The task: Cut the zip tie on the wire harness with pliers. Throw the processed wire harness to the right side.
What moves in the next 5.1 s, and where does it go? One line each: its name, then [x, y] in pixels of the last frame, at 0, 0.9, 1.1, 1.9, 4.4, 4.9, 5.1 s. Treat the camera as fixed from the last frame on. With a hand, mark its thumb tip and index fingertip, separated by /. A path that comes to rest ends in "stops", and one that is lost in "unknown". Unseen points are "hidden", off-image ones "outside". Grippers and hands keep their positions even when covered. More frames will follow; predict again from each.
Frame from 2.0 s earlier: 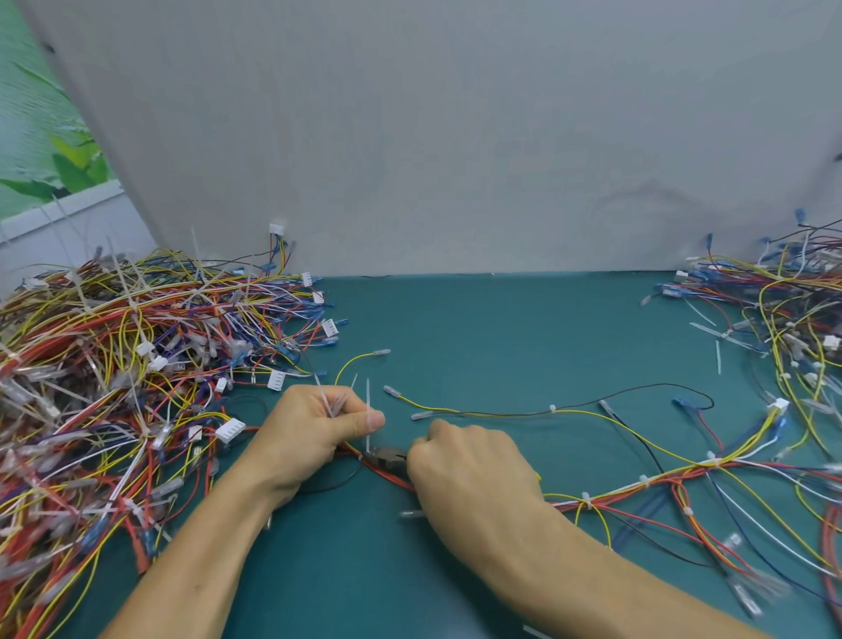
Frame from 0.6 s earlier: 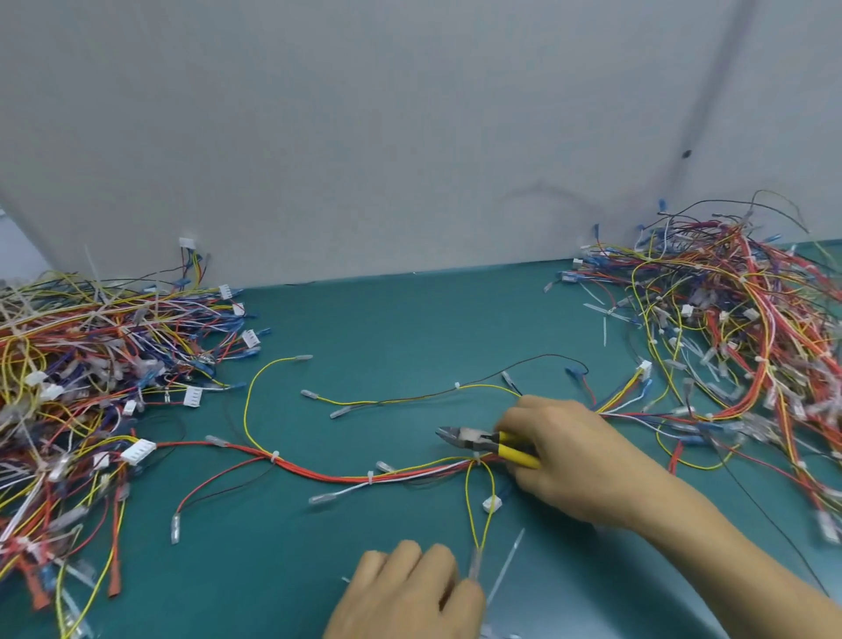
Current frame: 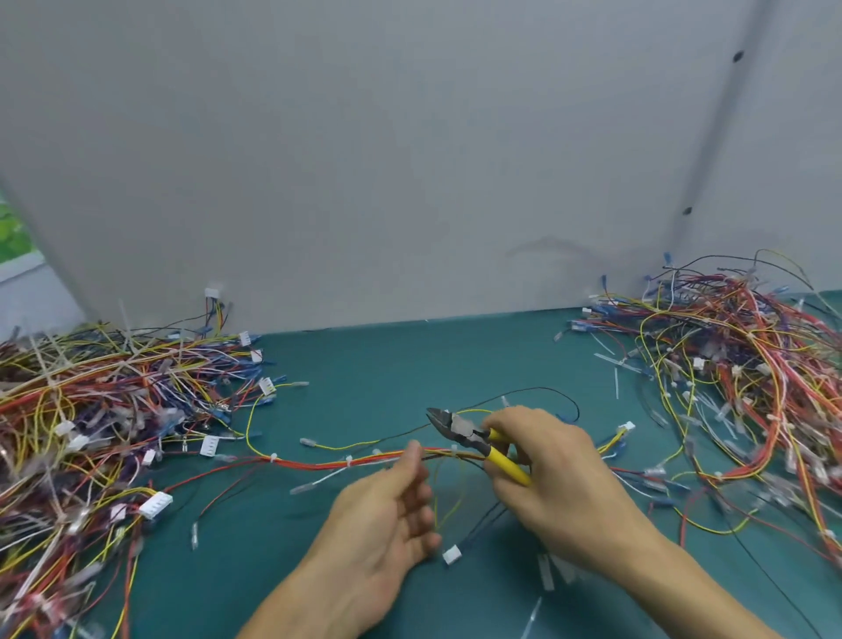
yellow-handled cutting pliers: [484, 447] [551, 443] [567, 400] [543, 386] hidden [610, 254] [494, 402]
red and yellow wire harness: [432, 452] [449, 434] [458, 427] [466, 487] hidden hidden hidden
left hand: [429, 447]/[438, 471] [397, 440]/[406, 426] [300, 412]/[310, 411] [315, 398]/[315, 366] unknown
right hand: [493, 469]/[480, 449] [512, 392]/[517, 395] [526, 369]/[547, 368] [495, 365]/[499, 372] unknown

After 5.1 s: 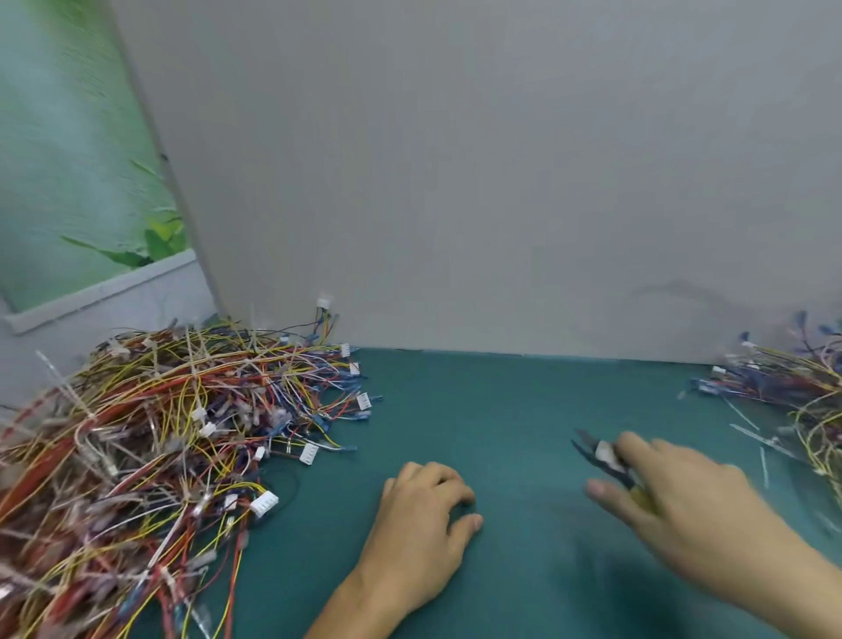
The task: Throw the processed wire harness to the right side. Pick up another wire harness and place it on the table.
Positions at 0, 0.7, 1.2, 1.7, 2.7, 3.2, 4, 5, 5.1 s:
yellow-handled cutting pliers: [622, 470] hidden hidden [589, 545] [659, 463] [662, 490] [726, 495] [646, 506] [653, 508]
red and yellow wire harness: hidden hidden hidden [327, 233] [553, 521] [558, 495] [610, 505] [533, 489] [536, 493]

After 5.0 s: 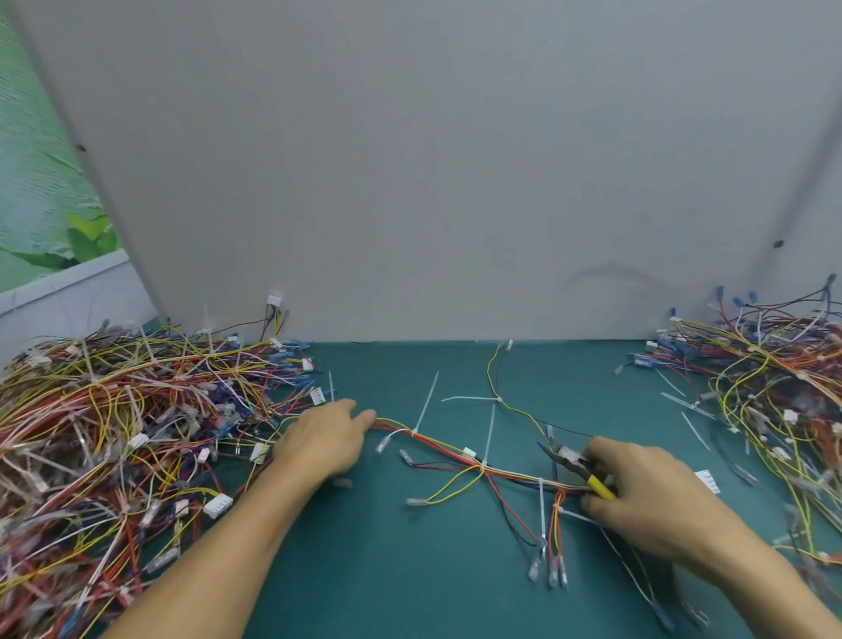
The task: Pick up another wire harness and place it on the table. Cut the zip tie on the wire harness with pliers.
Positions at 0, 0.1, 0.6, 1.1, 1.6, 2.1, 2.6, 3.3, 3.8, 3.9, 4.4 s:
yellow-handled cutting pliers: [585, 474] [592, 475] [611, 449] [593, 480] [607, 480] [613, 488] [650, 431] [634, 477] [654, 444] [645, 454] [594, 508]
red and yellow wire harness: [483, 468] [486, 472] [477, 563] [480, 570] [493, 567] [493, 565] [491, 566] [495, 583] [481, 585] [467, 593] [433, 607]
left hand: [372, 409]/[353, 412] [383, 402]/[354, 427] [379, 453]/[376, 434] [366, 451]/[373, 450] [364, 474]/[355, 476] [356, 468]/[339, 475] [378, 461]/[376, 449] [591, 507]/[581, 490] [584, 500]/[581, 507] [572, 514]/[574, 521] [513, 509]/[520, 516]
right hand: [582, 489]/[588, 473] [586, 488]/[595, 476] [572, 452]/[585, 454] [574, 495]/[594, 499] [600, 502]/[615, 508] [584, 504]/[612, 511] [606, 419]/[633, 446] [611, 507]/[617, 521] [613, 452]/[631, 459] [615, 478]/[630, 462] [585, 501]/[567, 482]

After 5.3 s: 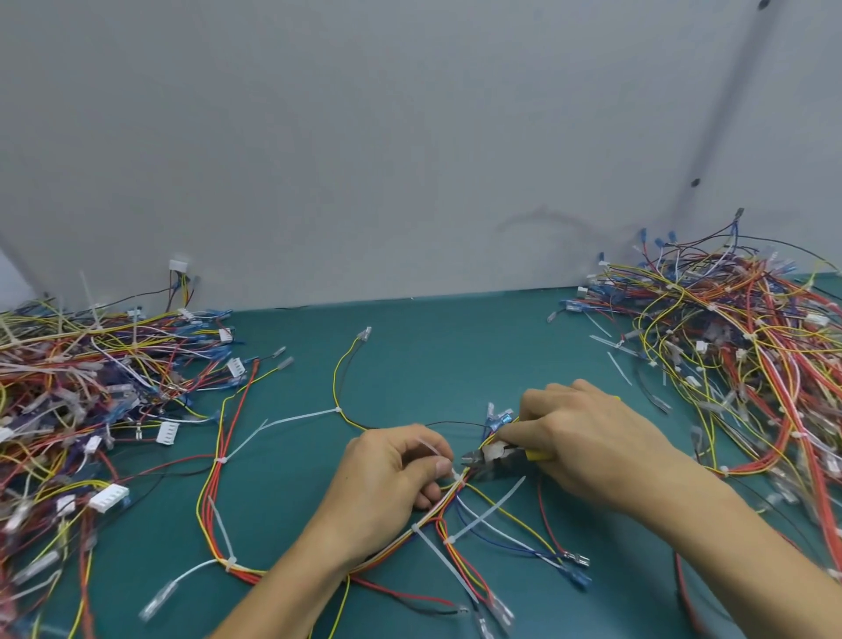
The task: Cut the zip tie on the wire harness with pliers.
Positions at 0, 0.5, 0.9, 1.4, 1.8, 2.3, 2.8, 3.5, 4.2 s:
yellow-handled cutting pliers: [518, 452] [506, 466] [502, 469] [499, 468] [525, 416] [426, 394] [364, 405] [359, 405] [367, 404]
white zip tie tail: [438, 456] [435, 452] [433, 449] [416, 430] [378, 471] stops
left hand: [440, 464]/[455, 468] [440, 463]/[455, 467] [439, 462]/[453, 467] [427, 435]/[431, 445] [297, 398]/[300, 403] [310, 403]/[316, 385] [326, 394]/[334, 394] stops
right hand: [521, 433]/[494, 427] [515, 440]/[487, 445] [519, 444]/[499, 455] [527, 449]/[499, 447] [510, 422]/[537, 417] [434, 391]/[435, 376] [376, 408]/[377, 397] [423, 444]/[406, 433] [415, 435]/[407, 421]

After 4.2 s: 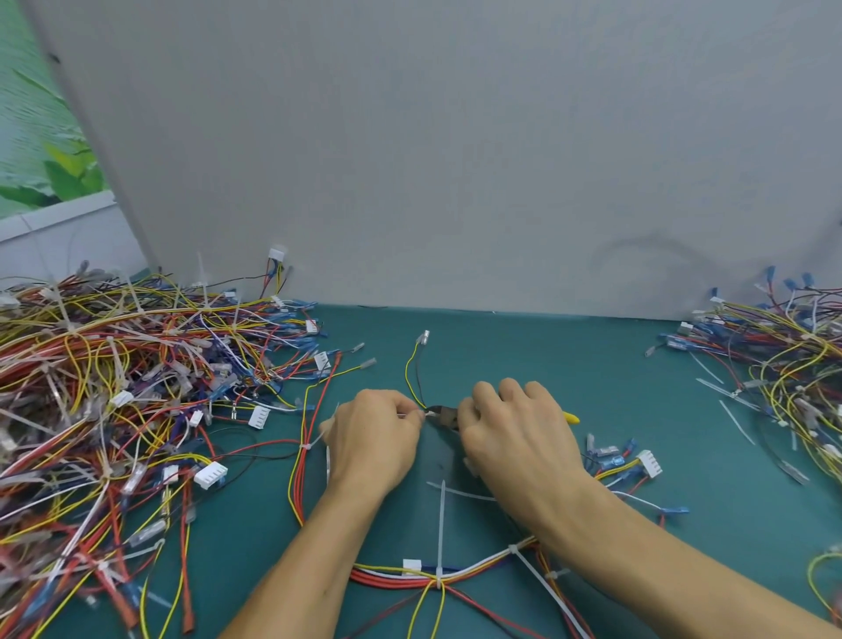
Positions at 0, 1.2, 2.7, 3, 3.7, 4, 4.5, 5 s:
yellow-handled cutting pliers: [455, 419] [462, 420] [556, 429] [570, 424] [570, 419] [578, 415] [584, 426] [581, 431]
white zip tie tail: [460, 491] [460, 491] [460, 491] [477, 513] hidden hidden hidden hidden
bunch of white zip tie tails: hidden hidden hidden hidden hidden hidden [449, 424] [522, 528]
left hand: [415, 402]/[417, 409] [418, 394]/[413, 402] [458, 468]/[492, 483] [489, 492]/[501, 469] [456, 462]/[466, 464] [469, 470]/[476, 473] [490, 514]/[482, 469] [538, 556]/[554, 527]
right hand: [502, 460]/[499, 445] [508, 464]/[509, 442] [558, 450]/[561, 417] [568, 444]/[570, 411] [566, 439]/[565, 401] [574, 436]/[573, 400] [572, 445]/[576, 423] [571, 451]/[567, 420]

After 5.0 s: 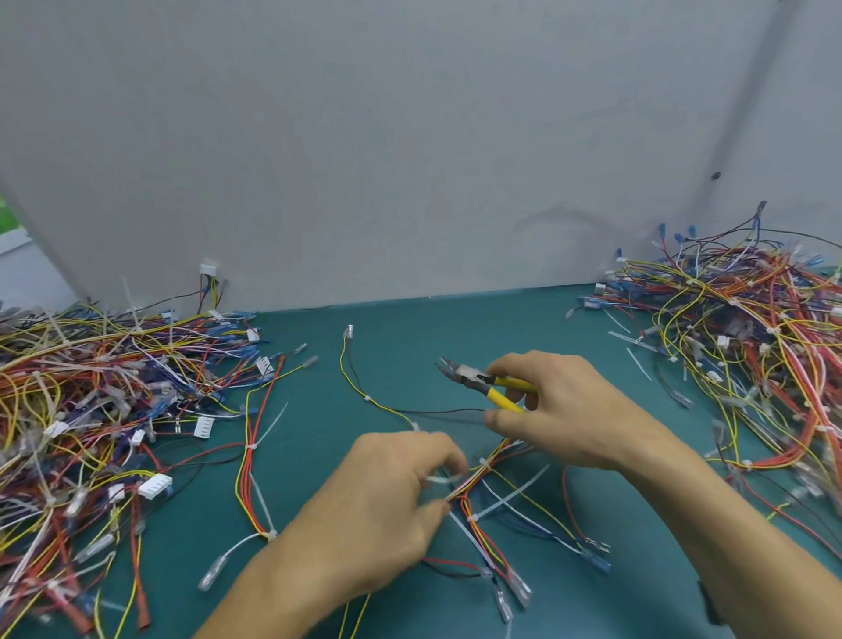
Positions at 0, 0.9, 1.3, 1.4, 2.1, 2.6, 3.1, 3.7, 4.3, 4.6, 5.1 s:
yellow-handled cutting pliers: [489, 390] [489, 489] [482, 485] [483, 484] [481, 485] [519, 446] [529, 431] [553, 414] [529, 552] [522, 540] [517, 542]
red and yellow wire harness: [434, 507] [375, 542] [373, 542] [372, 543] [372, 544] [367, 542] [367, 542] [360, 541] [396, 549] stops
bunch of white zip tie tails: [437, 480] [424, 458] [421, 459] [421, 459] [426, 460] [404, 423] [377, 459] [410, 458] [439, 457] stops
left hand: [452, 501]/[463, 473] [420, 451]/[427, 473] [419, 454]/[430, 472] [419, 454]/[432, 471] [421, 456]/[433, 478] [393, 439]/[394, 477] [381, 398]/[395, 425] [507, 497]/[479, 495] [469, 464]/[456, 480] stops
right hand: [480, 408]/[479, 383] [514, 498]/[472, 481] [511, 488]/[494, 475] [513, 486]/[495, 472] [510, 479]/[510, 469] [535, 468]/[530, 456] [540, 456]/[531, 441] [541, 433]/[542, 432] [530, 565]/[551, 545] [520, 552]/[534, 528] [514, 552]/[534, 536]

